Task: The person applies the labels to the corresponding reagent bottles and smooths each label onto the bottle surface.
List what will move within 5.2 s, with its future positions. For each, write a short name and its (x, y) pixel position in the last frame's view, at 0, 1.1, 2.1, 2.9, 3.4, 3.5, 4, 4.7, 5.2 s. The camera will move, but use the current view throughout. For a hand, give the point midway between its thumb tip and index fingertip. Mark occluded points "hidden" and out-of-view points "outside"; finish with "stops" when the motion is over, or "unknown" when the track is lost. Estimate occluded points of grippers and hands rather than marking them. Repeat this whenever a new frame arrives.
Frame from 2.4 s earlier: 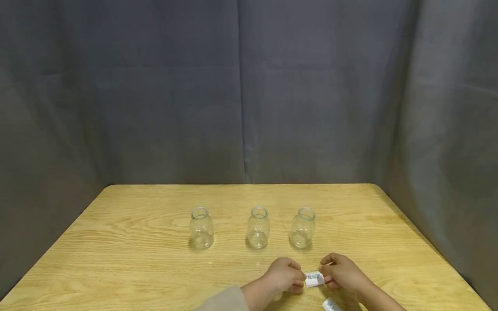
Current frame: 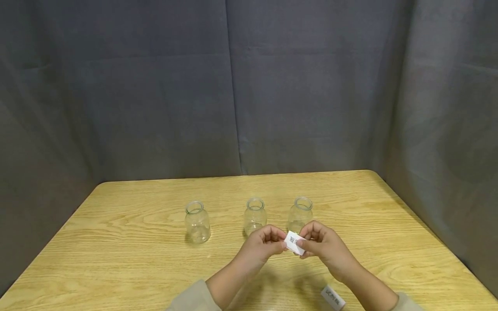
white label with handwriting: (295, 243) (291, 243) (287, 251) (285, 257) stops
left hand: (286, 237) (285, 242) (280, 244) (277, 251) (276, 255) stops
right hand: (295, 236) (293, 234) (288, 240) (286, 244) stops

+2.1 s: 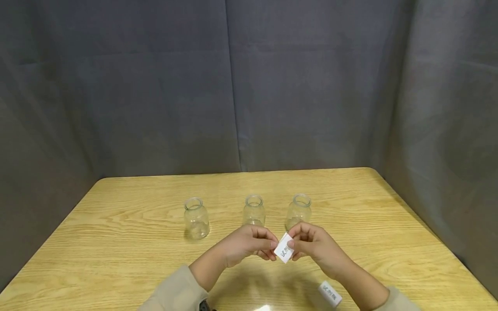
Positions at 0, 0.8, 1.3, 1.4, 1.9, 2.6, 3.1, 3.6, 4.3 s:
left hand: (278, 240) (275, 247) (273, 252) (274, 252) (273, 250) (272, 250) (273, 252) (270, 248) (269, 242)

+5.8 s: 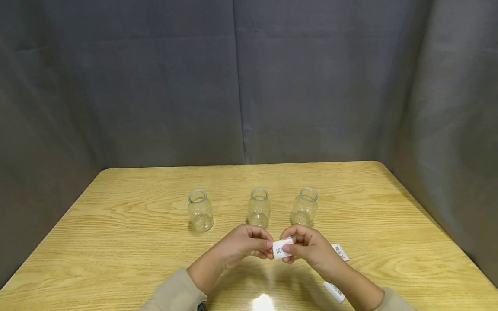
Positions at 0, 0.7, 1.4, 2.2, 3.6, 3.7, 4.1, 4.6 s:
white label with handwriting: (282, 248) (282, 249) (275, 244) (274, 253) (271, 250) (270, 249) (273, 249) (278, 248)
left hand: (273, 240) (273, 241) (269, 239) (274, 245) (267, 241) (266, 242) (265, 243) (266, 248)

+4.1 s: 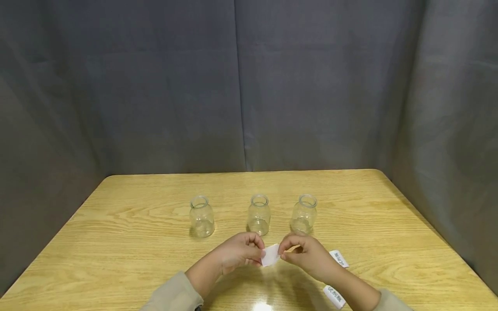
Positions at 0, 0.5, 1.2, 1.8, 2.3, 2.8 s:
white label with handwriting: (272, 253) (277, 252) (274, 258) (273, 255) (262, 252) (241, 248)
label backing paper: (268, 257) (269, 264) (276, 307) stops
left hand: (265, 247) (266, 253) (264, 260) (266, 249) (257, 245) (238, 240)
right hand: (278, 250) (281, 245) (278, 248) (277, 244) (268, 243) (248, 240)

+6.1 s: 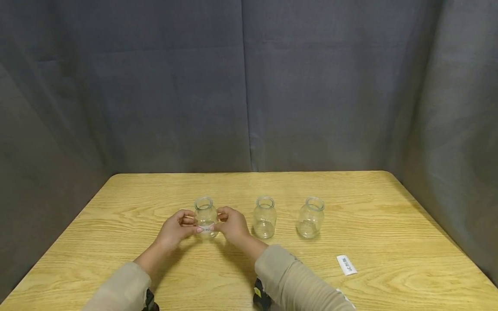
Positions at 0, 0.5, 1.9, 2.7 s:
left hand: (203, 218) (204, 219) (196, 222) (213, 229)
right hand: (217, 215) (216, 217) (221, 219) (239, 229)

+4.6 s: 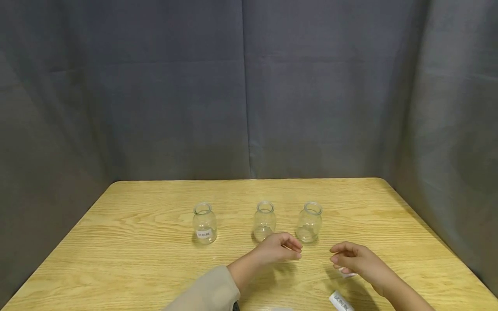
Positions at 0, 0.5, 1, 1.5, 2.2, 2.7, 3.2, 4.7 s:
white label with handwriting: (346, 273) (346, 273) (346, 273) (343, 266) (342, 272) (338, 263) (327, 246) (310, 239)
left hand: (299, 246) (313, 255) (323, 254) (333, 254) (331, 259) (327, 252) (318, 234) (302, 235)
right hand: (328, 248) (345, 253) (353, 262) (350, 259) (344, 260) (335, 256) (326, 239) (306, 230)

